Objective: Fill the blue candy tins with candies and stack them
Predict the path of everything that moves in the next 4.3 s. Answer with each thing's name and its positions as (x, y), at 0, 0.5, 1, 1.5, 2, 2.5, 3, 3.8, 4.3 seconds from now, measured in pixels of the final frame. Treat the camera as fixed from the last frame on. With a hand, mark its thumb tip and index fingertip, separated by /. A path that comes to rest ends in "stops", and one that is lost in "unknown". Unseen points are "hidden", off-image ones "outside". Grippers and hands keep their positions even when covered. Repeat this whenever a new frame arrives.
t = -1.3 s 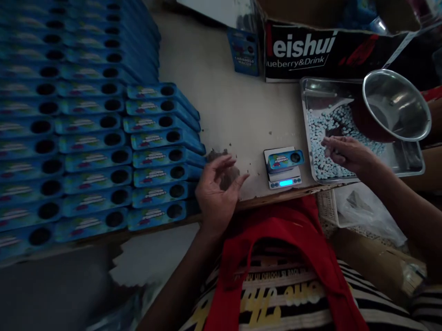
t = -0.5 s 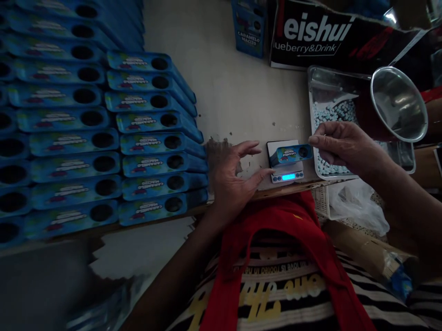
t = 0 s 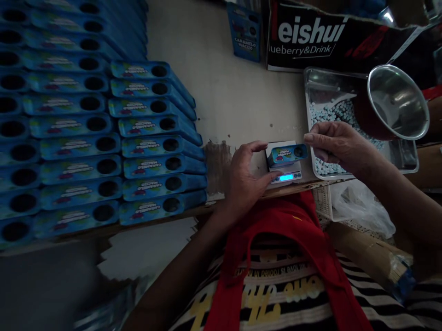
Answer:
blue candy tin: (288, 154) (297, 155) (149, 18) (144, 54) (140, 54) stops
blue candy tin: (245, 34) (245, 34) (245, 33) (244, 39) (286, 149) stops
left hand: (279, 168)/(265, 147) (288, 160)/(296, 153) (158, 26)/outside (167, 63)/(172, 51) (232, 179)/(253, 172) (238, 189)/(255, 180) (237, 174)/(246, 162) (263, 167)/(252, 139) (260, 168)/(252, 147)
right hand: (297, 136)/(313, 147) (320, 96)/(317, 101) (258, 43)/(258, 26) (258, 48)/(256, 42) (298, 159)/(288, 155) (325, 165)/(322, 148) (347, 128)/(350, 128) (334, 126)/(333, 131) (292, 145)/(299, 146)

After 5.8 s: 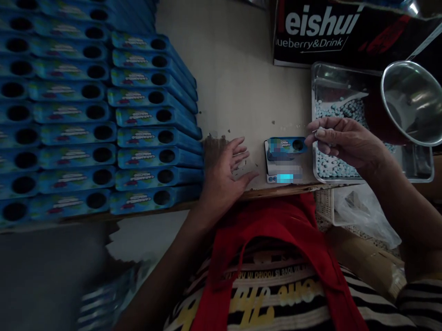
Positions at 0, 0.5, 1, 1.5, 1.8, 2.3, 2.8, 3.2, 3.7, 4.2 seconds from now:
left hand: (257, 172)/(244, 139) (253, 170)/(242, 140) (255, 169)/(243, 139) (257, 171)/(250, 142) (255, 167)/(248, 134) (270, 163)/(266, 126) (252, 166)/(246, 129) (266, 166)/(258, 126) (272, 164)/(265, 125) (262, 164)/(258, 127)
right hand: (311, 132)/(310, 130) (288, 142)/(303, 145) (283, 133)/(293, 142) (340, 140)/(344, 135) (328, 129)/(327, 130) (296, 145)/(291, 140) (314, 128)/(322, 126) (322, 143)/(321, 137) (291, 151)/(298, 143) (328, 134)/(335, 120)

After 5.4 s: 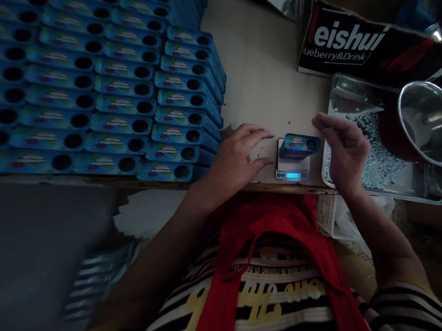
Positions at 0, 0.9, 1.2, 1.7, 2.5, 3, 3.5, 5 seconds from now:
blue candy tin: (301, 144) (301, 144) (301, 144) (304, 147) (301, 134) (220, 42) (208, 35) (208, 35)
steel bowl with red outside: (421, 123) (421, 123) (421, 123) (421, 123) (421, 123) (421, 123) (421, 123) outside
left hand: (268, 158)/(274, 136) (284, 150)/(285, 119) (291, 153)/(295, 122) (294, 158)/(306, 127) (297, 134)/(307, 124) (248, 30)/(233, 34) (300, 109)/(299, 91) (297, 112)/(295, 100)
right hand: (327, 128)/(321, 119) (307, 141)/(309, 140) (306, 132)/(314, 134) (343, 128)/(353, 118) (340, 134)/(344, 126) (346, 129)/(346, 127) (347, 128)/(346, 133) outside

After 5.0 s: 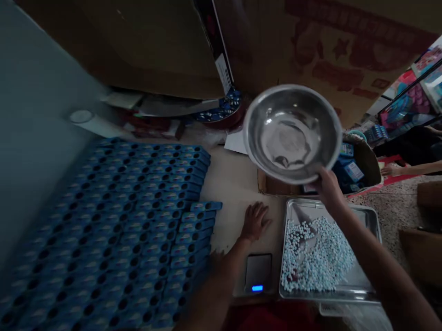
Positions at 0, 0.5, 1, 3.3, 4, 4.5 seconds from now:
blue candy tin: hidden hidden hidden hidden (327, 228) (329, 238)
handful of pale blue candies: hidden hidden hidden (334, 258) (360, 258) (354, 268)

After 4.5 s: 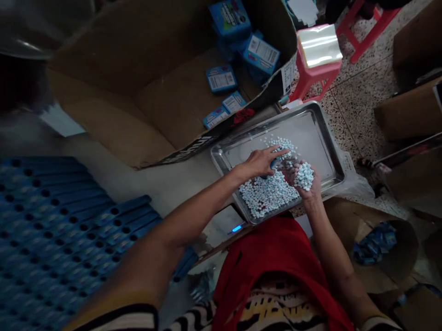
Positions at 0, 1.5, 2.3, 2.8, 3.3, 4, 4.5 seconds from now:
blue candy tin: (278, 160) (265, 172) (262, 177) (260, 178) (255, 180) (250, 185) (256, 180)
handful of pale blue candies: (304, 176) (278, 166) (262, 170) (254, 182) hidden hidden hidden
left hand: (272, 170)/(285, 156) (261, 183)/(264, 170) (258, 185)/(259, 175) (257, 187)/(257, 176) (252, 186)/(250, 176) (250, 191)/(245, 181) (253, 187)/(254, 178)
right hand: (304, 163)/(303, 163) (273, 148)/(271, 155) (259, 149)/(260, 164) (257, 163)/(250, 178) (271, 183)/(258, 179) (259, 161)/(264, 158) (242, 166)/(251, 180)

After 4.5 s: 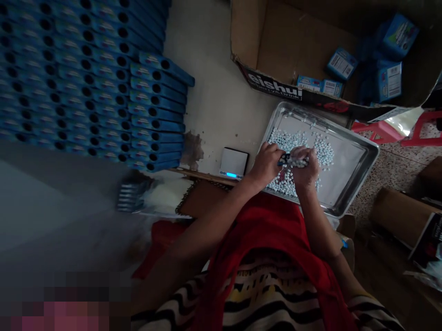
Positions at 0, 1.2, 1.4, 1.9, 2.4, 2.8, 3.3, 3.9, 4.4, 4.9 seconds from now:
blue candy tin: (285, 160) (271, 152) (274, 157) (288, 164) (283, 160) (263, 160) (230, 162) (229, 153) stops
left hand: (278, 163)/(285, 158) (267, 154)/(272, 146) (268, 160)/(275, 152) (283, 168)/(289, 162) (276, 162)/(283, 156) (259, 165)/(260, 155) (225, 168)/(233, 157) (205, 188)/(207, 176) (205, 194)/(206, 182) (208, 185)/(209, 172)
right hand: (314, 147)/(300, 160) (278, 157)/(280, 149) (294, 147)/(295, 155) (310, 155)/(305, 165) unknown

